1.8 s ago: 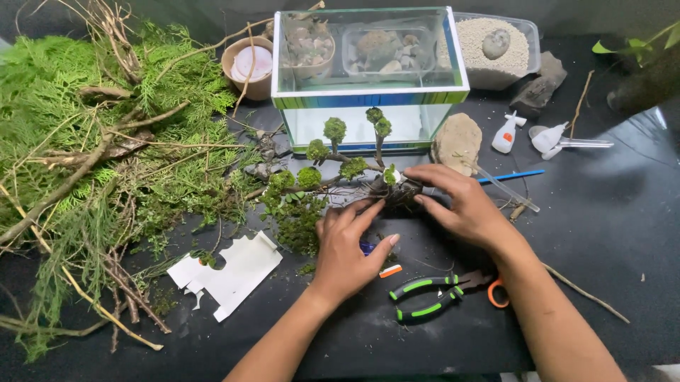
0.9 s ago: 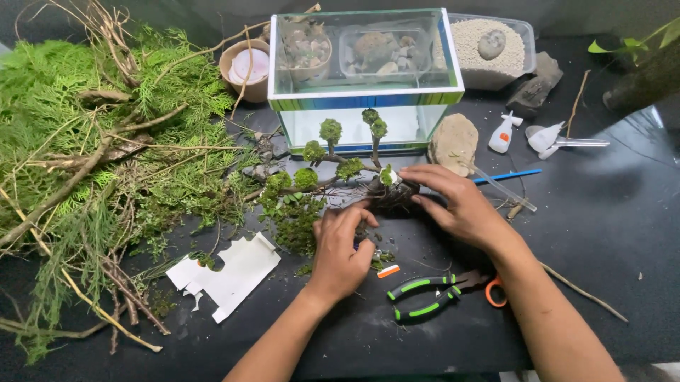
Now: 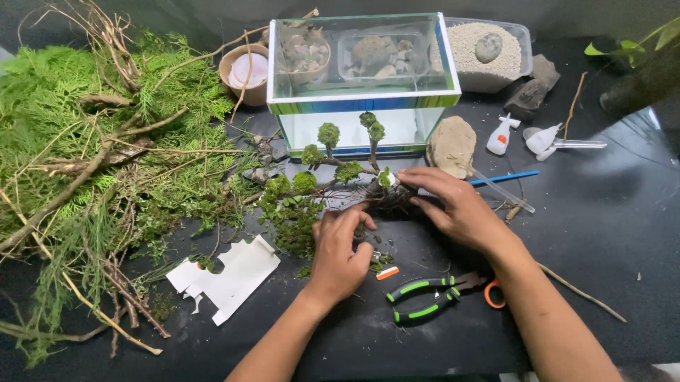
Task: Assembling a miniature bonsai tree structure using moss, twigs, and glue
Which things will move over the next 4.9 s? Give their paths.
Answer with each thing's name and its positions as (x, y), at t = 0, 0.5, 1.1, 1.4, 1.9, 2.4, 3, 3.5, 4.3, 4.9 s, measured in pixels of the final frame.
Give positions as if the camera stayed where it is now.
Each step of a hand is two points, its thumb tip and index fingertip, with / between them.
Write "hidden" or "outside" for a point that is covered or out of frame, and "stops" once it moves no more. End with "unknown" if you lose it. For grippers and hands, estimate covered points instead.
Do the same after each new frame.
left hand: (362, 248)/(373, 235) (363, 249)/(373, 235) (362, 248)/(371, 234) (363, 248)/(373, 235) (365, 249)/(373, 235) (365, 249)/(374, 235) (366, 248)/(373, 235) (364, 248)/(373, 235) (368, 245)/(371, 231) (366, 239)/(360, 248)
right hand: (413, 198)/(397, 176) (413, 199)/(397, 176) (414, 199)/(398, 177) (414, 199)/(397, 177) (415, 198)/(397, 176) (415, 198)/(397, 176) (414, 200)/(398, 177) (415, 199)/(397, 175) (427, 192)/(414, 168) (456, 12)/(450, 6)

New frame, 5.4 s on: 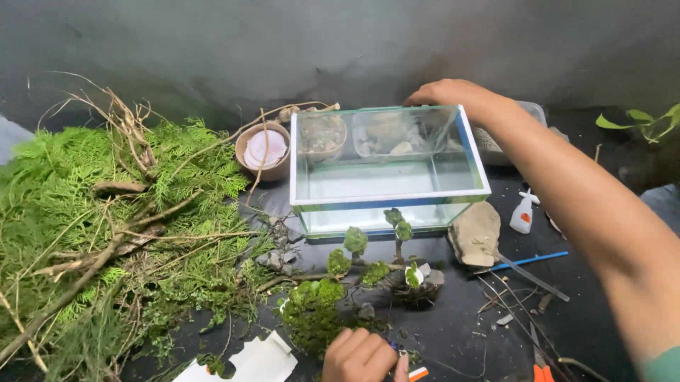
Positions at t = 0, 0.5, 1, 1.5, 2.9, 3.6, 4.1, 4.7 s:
small dark gray stone: hidden hidden hidden hidden (568, 130) (566, 131) (596, 122) (559, 275)
rough greenish-brown rock: (387, 127) (409, 123) (446, 85) (427, 107) (392, 125) stops
left hand: (406, 352)/(385, 371) (402, 345)/(383, 363) (403, 345)/(384, 364) (402, 345)/(385, 362) (406, 340)/(394, 350) (406, 340)/(395, 348) (404, 339)/(395, 348) (400, 346)/(390, 353)
right hand: (423, 119)/(405, 111) (412, 137)/(403, 115) (461, 84)/(457, 71) (434, 106)/(422, 104) (553, 150)/(557, 135) (549, 151)/(548, 130) (582, 137)/(589, 113) (558, 299)/(554, 259)

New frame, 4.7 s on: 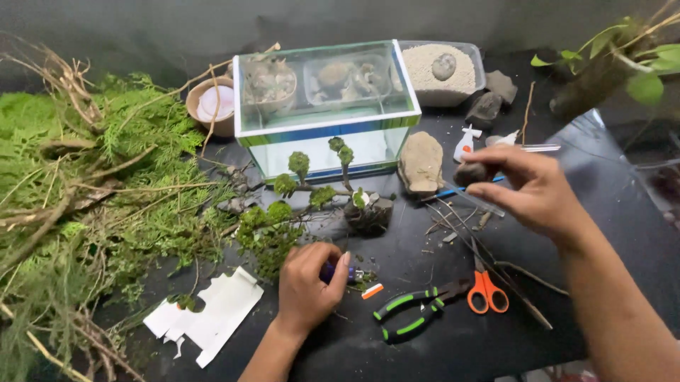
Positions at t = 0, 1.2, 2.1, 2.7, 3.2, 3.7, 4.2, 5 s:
small dark gray stone: (471, 173) (370, 242) (375, 246) (381, 240) (382, 248) (381, 250) (380, 245) (379, 241)
left hand: (347, 255)/(341, 265) (352, 258)/(349, 257) (365, 262)/(363, 245) (362, 261)/(359, 247) (355, 248)/(362, 242) (364, 233)/(360, 239) (366, 234)/(360, 240) (369, 237)/(365, 236)
right hand: (472, 194)/(466, 161) (378, 250)/(386, 240) (386, 265)/(387, 249) (387, 253)/(395, 238) (394, 264)/(402, 246) (392, 267)/(399, 248) (389, 261)/(396, 243) (386, 256)/(396, 240)

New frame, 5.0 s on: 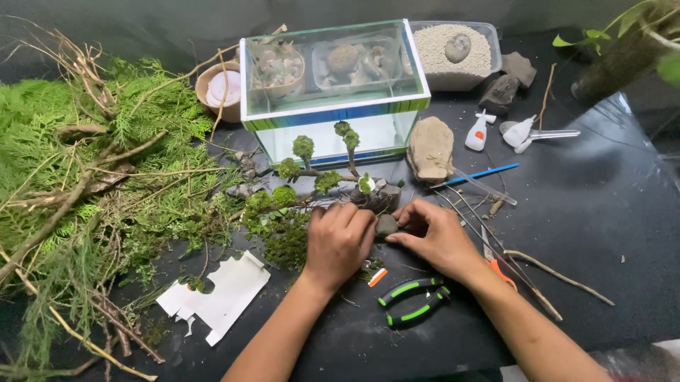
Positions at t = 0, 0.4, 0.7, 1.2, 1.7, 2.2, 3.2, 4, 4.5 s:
left hand: (375, 220)/(371, 219) (373, 221)/(370, 219) (373, 222)/(370, 218) (382, 232)/(367, 225) stops
right hand: (392, 239)/(402, 224) (388, 238)/(389, 214) (387, 237)/(380, 210) (393, 238)/(382, 212) (392, 238)/(389, 209) (393, 236)/(398, 218) (402, 218)/(402, 208) (399, 223)/(397, 210) (398, 224)/(396, 211)

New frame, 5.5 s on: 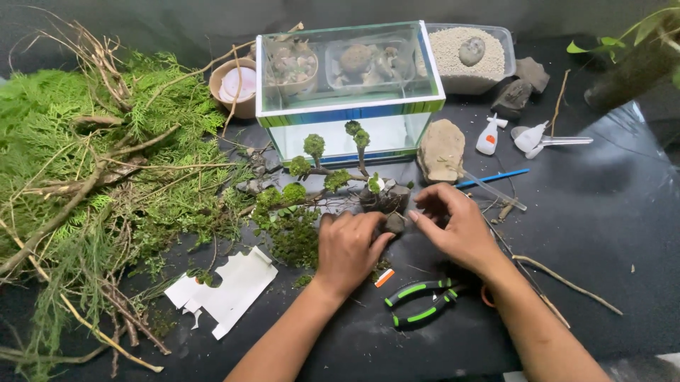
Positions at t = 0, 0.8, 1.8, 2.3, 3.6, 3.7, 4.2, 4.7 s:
small dark gray stone: (394, 223) (392, 223) (395, 223) (408, 230) stops
left hand: (391, 235)/(385, 219) (390, 236)/(381, 216) (390, 241)/(381, 217) (385, 247)/(376, 249) (401, 262)/(382, 266) stops
right hand: (412, 214)/(417, 198) (414, 221)/(418, 195) (402, 239)/(407, 213) (422, 235)/(418, 216) (403, 206)/(395, 185) (404, 208)/(396, 185) (408, 205)/(392, 181) (407, 199)/(393, 180)

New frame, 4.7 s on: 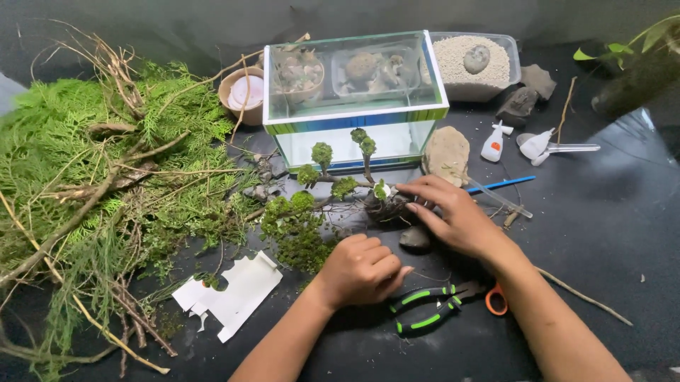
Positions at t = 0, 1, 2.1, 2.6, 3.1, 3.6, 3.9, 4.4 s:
blue lighter: hidden hidden (348, 269) (365, 266) (337, 330) stops
left hand: (406, 267)/(387, 272) (406, 265)/(388, 268) (293, 261)/(291, 249) (299, 266)/(302, 241) (304, 260)/(311, 243) (283, 248)/(287, 238) (284, 258)/(291, 237) (306, 262)/(303, 257)
right hand: (411, 206)/(397, 187) (416, 204)/(402, 184) (375, 285)/(375, 266) (373, 283)/(369, 257) (357, 331)/(349, 327) stops

